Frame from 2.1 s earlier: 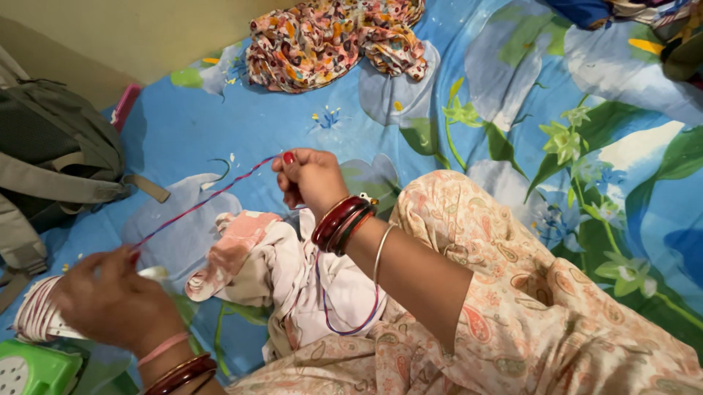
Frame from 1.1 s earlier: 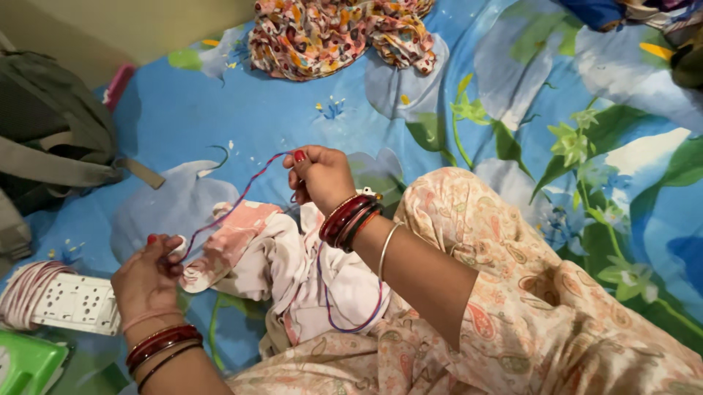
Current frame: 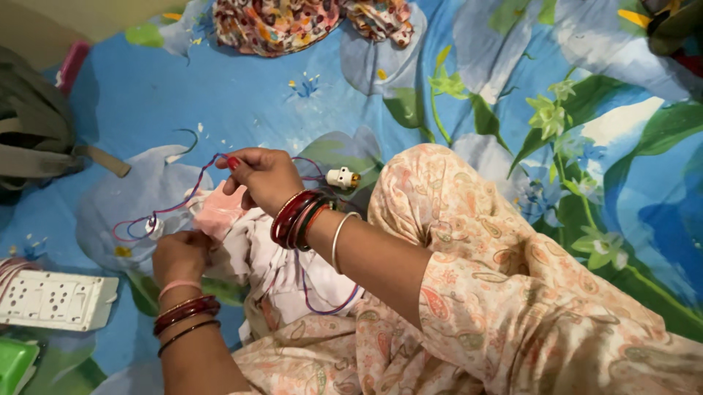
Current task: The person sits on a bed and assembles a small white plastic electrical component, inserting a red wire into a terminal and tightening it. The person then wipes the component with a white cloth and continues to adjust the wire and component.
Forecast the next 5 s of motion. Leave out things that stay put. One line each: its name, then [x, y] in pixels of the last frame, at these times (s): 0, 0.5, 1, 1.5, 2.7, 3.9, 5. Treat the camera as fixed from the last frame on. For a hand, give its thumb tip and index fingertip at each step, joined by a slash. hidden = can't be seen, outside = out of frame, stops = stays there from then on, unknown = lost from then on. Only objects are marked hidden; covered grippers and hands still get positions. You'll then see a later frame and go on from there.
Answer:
red and blue twisted wire with white plug and bulb holder: [207, 167] [215, 165] [292, 160] [216, 196] [208, 195] [211, 192] [199, 209]
white and pink cloth: [261, 250] [257, 247] [261, 257] [243, 256] [244, 252] [245, 258] [230, 253]
left hand: [208, 234]/[207, 241] [187, 226]/[178, 222] [215, 209]/[214, 171] [190, 210]/[195, 190] [176, 212]/[168, 194] [193, 218]/[190, 205] [158, 223]/[158, 211]
right hand: [233, 162]/[218, 165] [233, 156]/[222, 157] [227, 195]/[227, 193] [234, 187]/[224, 189] [227, 201]/[224, 199] [235, 206]/[233, 202] [238, 208]/[226, 212]

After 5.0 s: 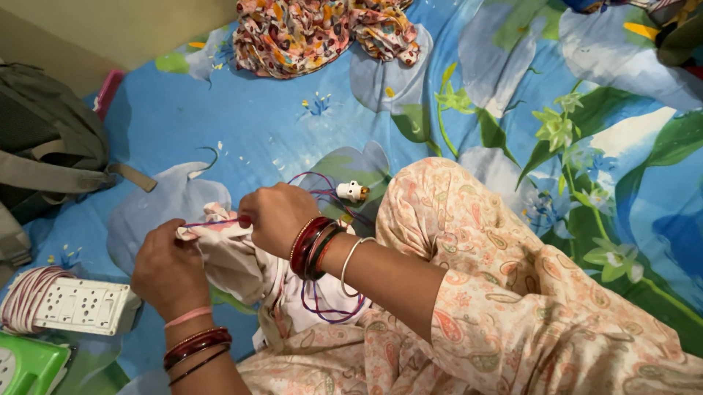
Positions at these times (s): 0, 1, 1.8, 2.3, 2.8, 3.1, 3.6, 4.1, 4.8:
red and blue twisted wire with white plug and bulb holder: [222, 222] [314, 300] [240, 205] [233, 199] [317, 294] [316, 300] [306, 294] [227, 231] [221, 246]
white and pink cloth: [253, 266] [274, 290] [262, 259] [239, 257] [253, 268] [259, 273] [263, 262] [259, 277] [262, 278]
left hand: [184, 235]/[184, 224] [230, 220]/[231, 203] [198, 234]/[202, 213] [160, 234]/[176, 221] [217, 221]/[213, 205] [203, 213]/[212, 201] [235, 214]/[230, 204] [168, 220]/[192, 207] [146, 222]/[173, 208]
right hand: [258, 221]/[247, 225] [242, 219]/[241, 216] [259, 205]/[250, 199] [260, 188]/[247, 189] [245, 233]/[231, 234] [235, 227]/[235, 209] [242, 199]/[237, 195] [225, 231]/[227, 218] [225, 236]/[215, 231]

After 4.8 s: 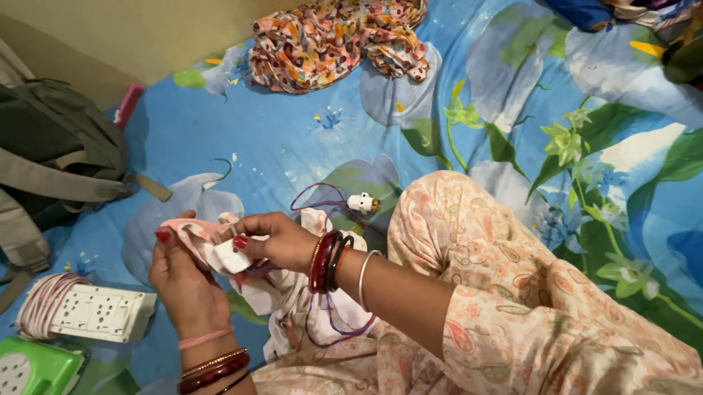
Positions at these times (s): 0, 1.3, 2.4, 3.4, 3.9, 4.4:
red and blue twisted wire with white plug and bulb holder: [233, 257] [324, 310] [331, 314] [236, 234] stops
white and pink cloth: [272, 290] [270, 284] [246, 267] [266, 287] [247, 257] [219, 240]
left hand: [163, 234]/[189, 220] [233, 230]/[215, 208] [210, 252]/[217, 238] [207, 233]/[220, 224] [212, 231]/[220, 220] [197, 235]/[216, 228]
right hand: [238, 247]/[228, 242] [234, 223]/[240, 220] [250, 219]/[251, 196] [239, 242]/[232, 227] [225, 248]/[230, 225] [233, 241]/[219, 225]

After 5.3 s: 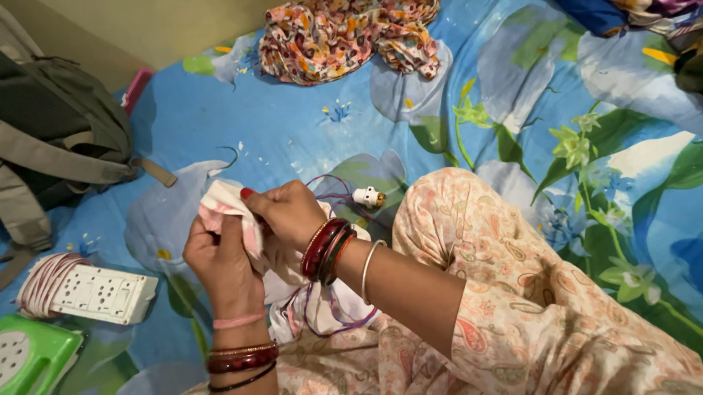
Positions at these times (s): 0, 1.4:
red and blue twisted wire with white plug and bulb holder: [327, 307] [314, 318]
white and pink cloth: [248, 228] [261, 256]
left hand: [231, 212]/[230, 207] [213, 210]/[222, 211]
right hand: [248, 198]/[256, 225] [234, 201]/[238, 233]

